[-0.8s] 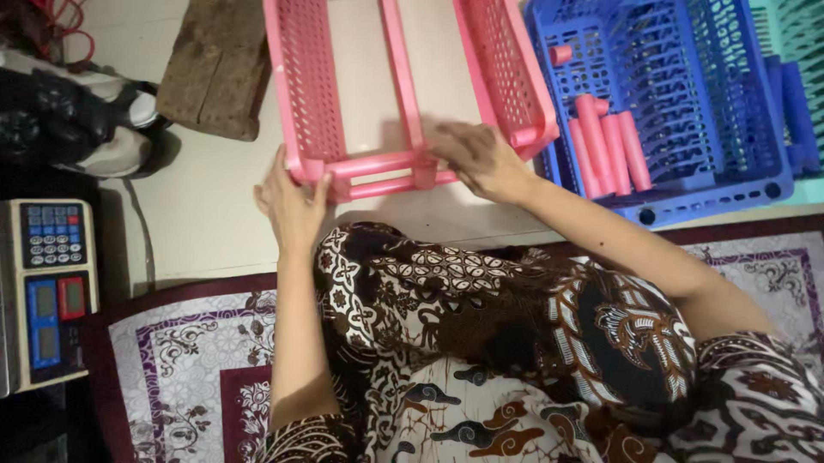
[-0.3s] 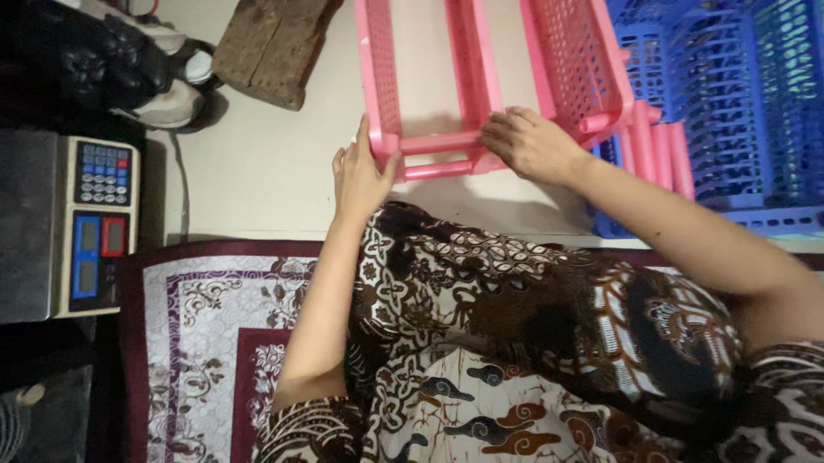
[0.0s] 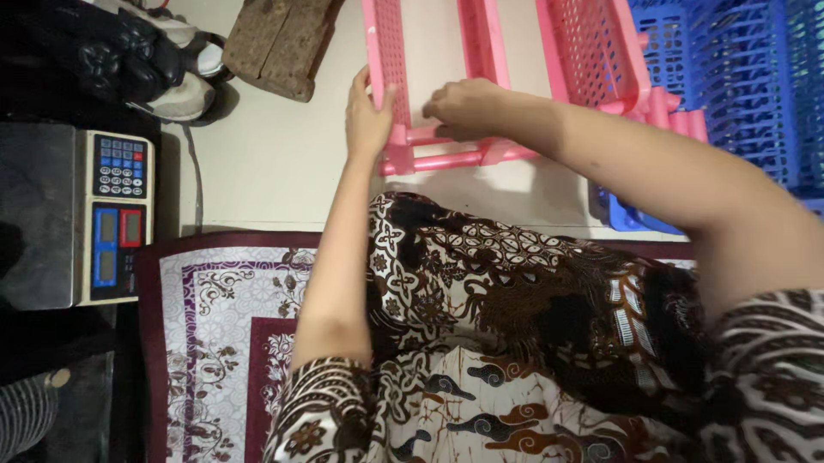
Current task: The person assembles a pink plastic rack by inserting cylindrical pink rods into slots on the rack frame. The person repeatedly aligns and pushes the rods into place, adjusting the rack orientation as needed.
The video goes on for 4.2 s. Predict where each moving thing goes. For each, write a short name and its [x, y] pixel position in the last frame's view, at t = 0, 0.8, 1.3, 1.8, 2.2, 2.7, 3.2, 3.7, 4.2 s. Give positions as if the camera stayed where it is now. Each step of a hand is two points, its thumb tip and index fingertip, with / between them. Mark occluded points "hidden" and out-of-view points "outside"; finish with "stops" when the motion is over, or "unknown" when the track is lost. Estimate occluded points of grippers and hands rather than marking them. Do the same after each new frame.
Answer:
pink cylindrical rod: [444, 132] [441, 126] [448, 134] [438, 130] [437, 129] [432, 127] [429, 127] stops
left hand: [394, 86]/[369, 64] [377, 90]/[367, 49] [383, 105]/[369, 59] [365, 95]/[359, 49] [363, 98]/[354, 50] [365, 95]/[357, 47] [358, 90]/[351, 44] [383, 72]/[337, 30] [467, 151]/[466, 119]
right hand: [442, 136]/[431, 115] [418, 134]/[414, 121] [422, 140]/[427, 137] [404, 138]/[404, 129] [399, 150]/[413, 138] [398, 135]/[395, 120] [394, 141]/[393, 116] [455, 81]/[500, 14] [478, 79]/[497, 15]

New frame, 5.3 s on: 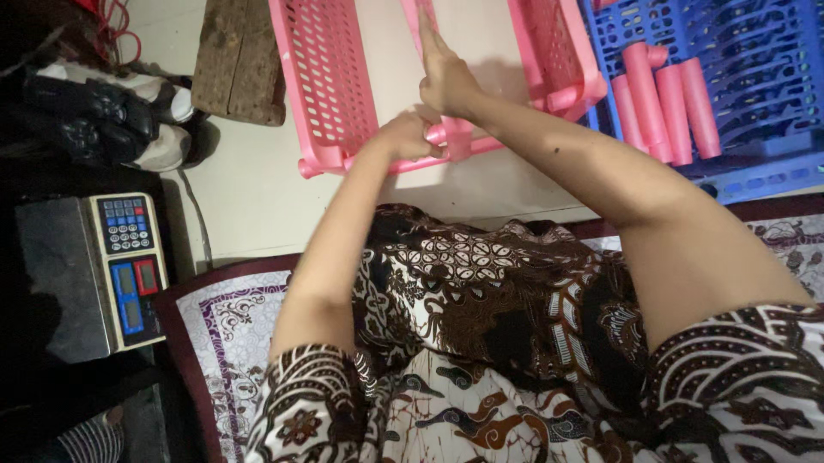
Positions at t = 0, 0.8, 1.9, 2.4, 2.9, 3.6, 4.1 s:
left hand: [439, 155]/[435, 135] [431, 134]/[432, 119] [438, 145]/[437, 122] [433, 158]/[422, 147] [437, 127]/[436, 119] [449, 148]/[443, 123] [436, 124]/[434, 106]
right hand: [435, 84]/[430, 8] [436, 82]/[431, 3] [436, 83]/outside [424, 80]/outside [448, 74]/[439, 1] [438, 73]/outside [439, 72]/outside

